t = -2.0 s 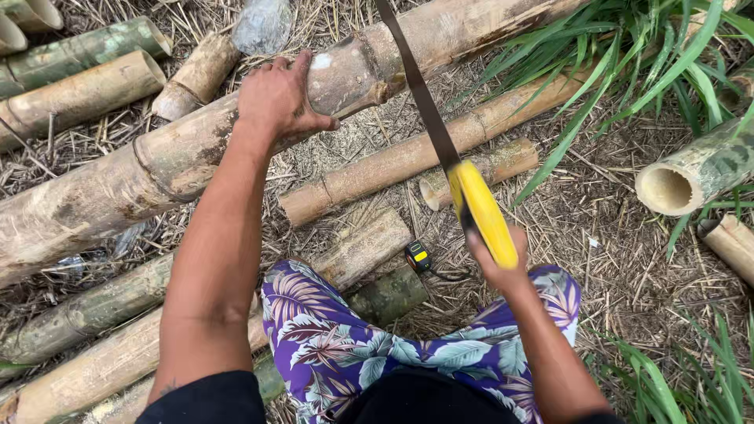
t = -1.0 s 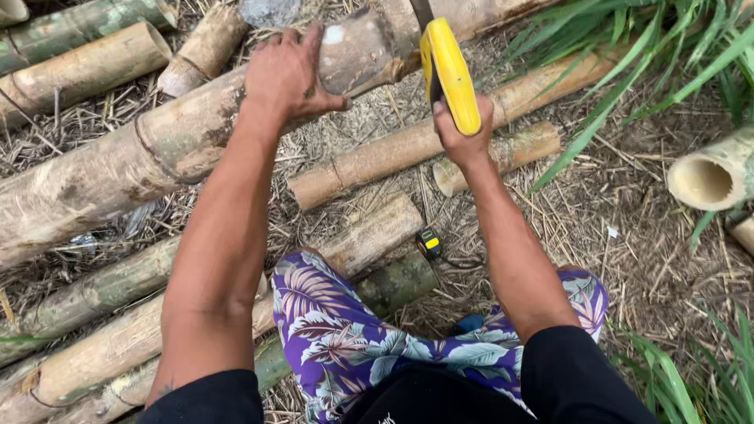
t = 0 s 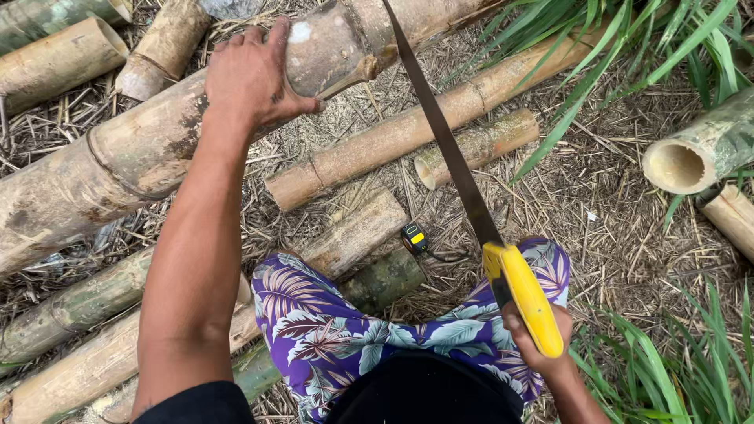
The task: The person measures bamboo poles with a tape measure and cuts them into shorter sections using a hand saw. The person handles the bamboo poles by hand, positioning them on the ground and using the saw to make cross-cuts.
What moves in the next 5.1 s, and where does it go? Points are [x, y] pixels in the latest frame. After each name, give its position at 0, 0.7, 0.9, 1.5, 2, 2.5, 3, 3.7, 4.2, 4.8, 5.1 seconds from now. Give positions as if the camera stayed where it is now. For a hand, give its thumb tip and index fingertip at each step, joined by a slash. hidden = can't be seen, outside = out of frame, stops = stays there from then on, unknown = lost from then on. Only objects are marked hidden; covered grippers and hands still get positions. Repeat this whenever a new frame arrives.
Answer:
hand saw with yellow handle: [483, 230] [480, 210] [457, 145] [484, 216] [481, 214] [454, 145] [430, 79] [461, 156] [431, 85] [500, 62] [540, 179]
long thick tan bamboo pole: [200, 124] [207, 119] [208, 118] [206, 116] [200, 111] [208, 119] [215, 122] [222, 123] [215, 132] [287, 123] [296, 126]
left hand: [318, 115]/[277, 23] [325, 112]/[287, 15] [330, 116]/[287, 13] [325, 111]/[281, 13] [324, 110]/[285, 5] [330, 120]/[291, 13] [330, 123]/[296, 20] [337, 121]/[302, 21] [333, 121]/[300, 27] [409, 123]/[386, 33] [410, 126]/[390, 42]
right hand: [507, 303]/[504, 290] [504, 291]/[500, 289] [470, 199]/[473, 202] [506, 290]/[502, 265] [502, 291]/[498, 283] [472, 219]/[475, 219] [445, 148]/[447, 151] [479, 231]/[481, 230] [448, 159]/[449, 161] [509, 135]/[504, 128] [524, 201]/[524, 207]

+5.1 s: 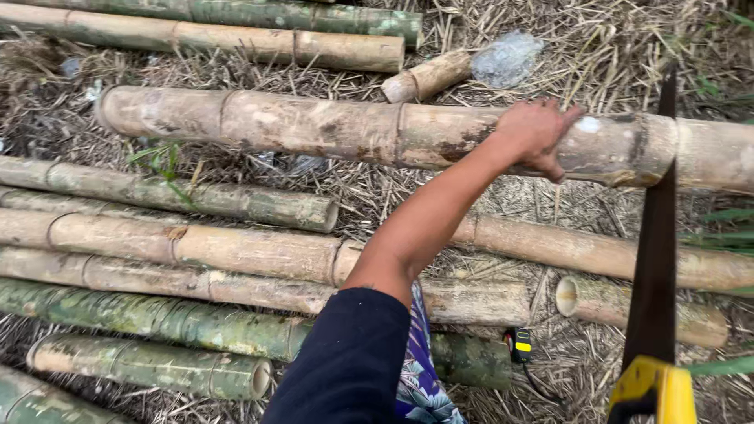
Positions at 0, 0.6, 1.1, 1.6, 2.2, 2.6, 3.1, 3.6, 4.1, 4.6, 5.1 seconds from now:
hand saw with yellow handle: [654, 289] [598, 318] [638, 280] [642, 230] [637, 228] [637, 165] [596, 199] [654, 236] [646, 220] [623, 243] [617, 264]
long thick tan bamboo pole: [454, 139] [420, 127] [453, 129] [450, 135] [451, 129] [444, 142] [417, 137] [467, 137] [449, 226] [454, 247] [449, 271]
left hand: [557, 185]/[576, 109] [505, 164]/[521, 80] [551, 172]/[568, 94] [557, 179]/[577, 94] [553, 176]/[568, 93] [534, 180]/[552, 100] [510, 177]/[515, 91] [560, 173]/[579, 98] [549, 267]/[557, 197] [546, 287]/[562, 216] [545, 306]/[554, 236]
right hand: [626, 301]/[623, 307] [599, 423]/[600, 413] [654, 302]/[643, 304] [623, 291]/[618, 296] [620, 329]/[615, 333] [613, 239]/[612, 242] [588, 253]/[586, 256] [637, 277]/[634, 283] [638, 327]/[635, 335] [626, 317]/[633, 318] [624, 337]/[628, 337]

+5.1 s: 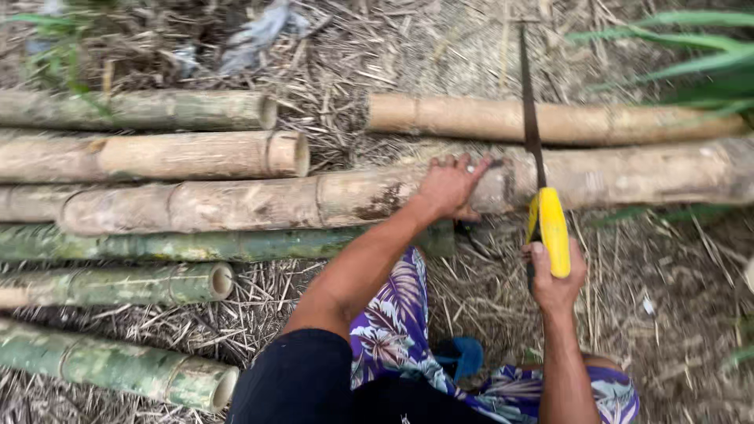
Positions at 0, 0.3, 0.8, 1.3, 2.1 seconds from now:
hand saw with yellow handle: [541, 177] [531, 258] [547, 296] [512, 189] [538, 272]
long thick tan bamboo pole: [389, 194] [381, 186] [387, 193] [367, 196] [374, 179]
left hand: [477, 222]/[488, 154] [463, 212]/[473, 147] [468, 201]/[482, 136] [449, 202]/[459, 144] [414, 171]/[437, 153]
right hand: [540, 244]/[544, 244] [543, 346]/[546, 335] [560, 394]/[560, 391] [510, 250]/[512, 242] [548, 348]/[550, 333]

